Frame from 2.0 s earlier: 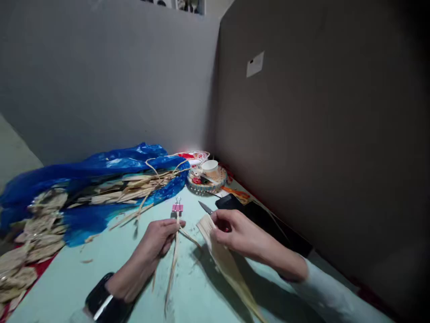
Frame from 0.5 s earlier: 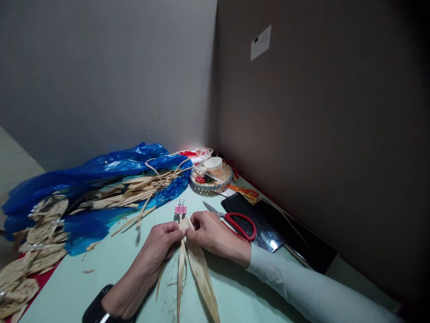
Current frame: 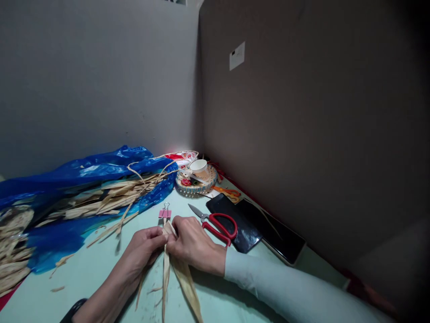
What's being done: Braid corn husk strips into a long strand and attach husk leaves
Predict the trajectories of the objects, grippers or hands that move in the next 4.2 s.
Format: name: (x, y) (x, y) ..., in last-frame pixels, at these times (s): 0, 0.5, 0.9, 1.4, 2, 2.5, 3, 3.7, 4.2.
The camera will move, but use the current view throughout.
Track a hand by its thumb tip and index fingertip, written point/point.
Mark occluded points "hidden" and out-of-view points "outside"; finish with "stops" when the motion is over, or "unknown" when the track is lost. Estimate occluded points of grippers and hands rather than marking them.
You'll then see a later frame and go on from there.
wide corn husk leaf: (183, 275) (185, 282) (172, 267) (177, 278) (189, 216) (205, 261) (205, 254) (176, 233) (176, 240)
long corn husk strip: hidden hidden (224, 219) hidden hidden (237, 229) stops
left hand: (172, 238)/(165, 245) (170, 240)/(167, 244) (173, 237)/(166, 244) (173, 231)/(163, 241) (172, 229)/(172, 236) (171, 230)/(171, 236) (172, 232)/(170, 239) (172, 230)/(169, 237) (172, 231)/(173, 233)
right hand: (172, 238)/(175, 239) (172, 240)/(171, 241) (217, 162)/(214, 176) (201, 225)/(182, 224) (187, 212)/(190, 224) (177, 235)/(183, 246) (178, 228)/(185, 235) (184, 237)/(189, 244) (184, 243)/(191, 252)

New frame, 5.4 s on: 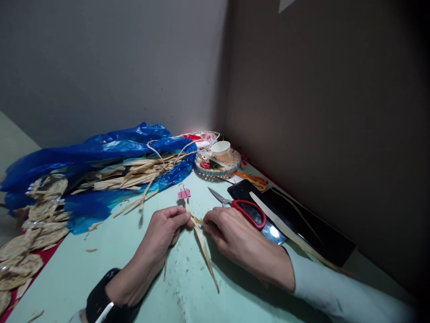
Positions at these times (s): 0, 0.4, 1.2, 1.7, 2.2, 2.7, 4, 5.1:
wide corn husk leaf: (199, 223) (249, 284) hidden hidden hidden hidden hidden hidden
left hand: (194, 213)/(193, 222) (197, 217)/(196, 222) (194, 218)/(193, 219) (192, 217)/(182, 208) (189, 219)/(185, 212) (187, 218)/(189, 222) stops
right hand: (210, 225)/(211, 236) (202, 226)/(208, 240) (192, 214)/(194, 220) (185, 222)/(188, 227) (192, 217)/(190, 228) (190, 218)/(189, 232) (197, 219)/(192, 234) (194, 246)/(193, 244)

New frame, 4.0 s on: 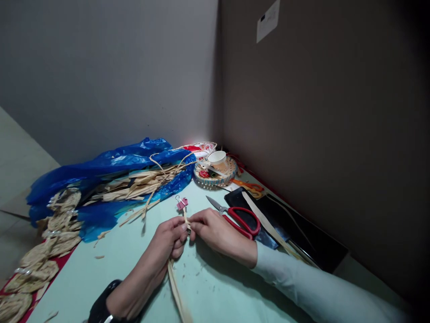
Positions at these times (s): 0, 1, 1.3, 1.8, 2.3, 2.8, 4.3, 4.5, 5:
left hand: (194, 226)/(190, 229) (190, 226)/(189, 229) (189, 225)/(187, 222) (188, 227)/(183, 220) (186, 228)/(183, 224) (183, 229)/(178, 223) (196, 226)/(190, 230) (193, 228)/(187, 233) (193, 229)/(187, 239)
right hand: (193, 227)/(188, 240) (190, 252)/(190, 251) (189, 222)/(189, 227) (188, 229)/(188, 243) (187, 229)/(186, 243) (188, 229)/(188, 243) (190, 228)/(188, 227) (189, 229)/(190, 222) (193, 228)/(196, 233)

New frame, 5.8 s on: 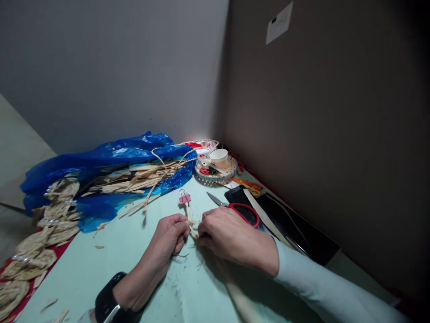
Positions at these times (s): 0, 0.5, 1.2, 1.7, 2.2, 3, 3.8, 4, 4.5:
left hand: (196, 221)/(188, 230) (195, 224)/(190, 226) (196, 218)/(189, 229) (194, 224)/(187, 227) (195, 220)/(189, 226) (189, 225)/(188, 228) (189, 219)/(188, 232) (200, 218)/(196, 227) (199, 223)/(193, 238)
right hand: (203, 234)/(208, 238) (200, 225)/(205, 234) (197, 219)/(201, 224) (193, 235)/(191, 238) (189, 217)/(188, 222) (194, 224)/(195, 237) (193, 221)/(191, 231) (194, 223)/(191, 231) (204, 227)/(201, 227)

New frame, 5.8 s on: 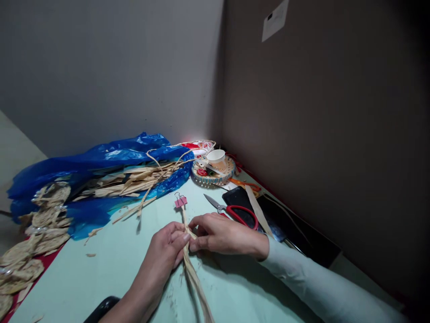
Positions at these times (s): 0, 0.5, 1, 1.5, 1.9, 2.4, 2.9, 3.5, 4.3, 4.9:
long corn husk strip: (259, 214) (259, 214) (259, 214) (259, 214) (259, 214) (259, 214) (259, 214) (259, 214) (267, 225) (264, 218)
left hand: (195, 229)/(191, 236) (195, 229)/(191, 235) (193, 234)/(189, 239) (186, 234)/(182, 245) (179, 220)/(185, 232) (196, 224)/(187, 236) (197, 224)/(187, 238) (198, 235)/(191, 241) (195, 233)/(188, 247) (194, 233)/(187, 245)
right hand: (190, 249)/(189, 241) (196, 232)/(195, 241) (189, 231)/(194, 241) (194, 233)/(195, 236) (192, 230)/(197, 237) (194, 230)/(195, 237) (195, 233)/(199, 235) (194, 236)/(201, 241) (265, 211)/(249, 218) (262, 197)/(259, 206)

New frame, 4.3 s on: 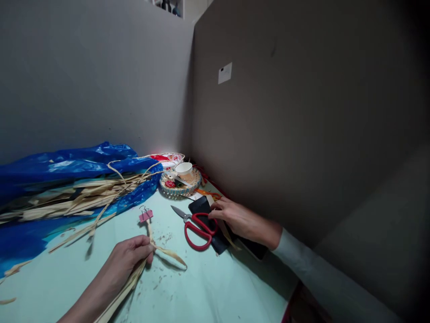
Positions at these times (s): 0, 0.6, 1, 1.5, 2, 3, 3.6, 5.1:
long corn husk strip: (224, 228) (221, 222) (170, 226) (177, 256) (159, 242) (157, 249) (199, 286) (183, 295)
left hand: (159, 245)/(149, 262) (157, 245)/(149, 260) (156, 245)/(155, 253) (157, 242)/(153, 254) (158, 239)/(154, 253) (159, 239)/(155, 250) (159, 237)/(152, 254) (158, 241)/(156, 256)
right hand: (222, 216)/(210, 224) (220, 203)/(218, 212) (174, 223)/(172, 225) (169, 248)/(171, 252) (162, 241)/(175, 264) (156, 248)/(168, 278) (161, 254)/(166, 281) (155, 254)/(155, 273)

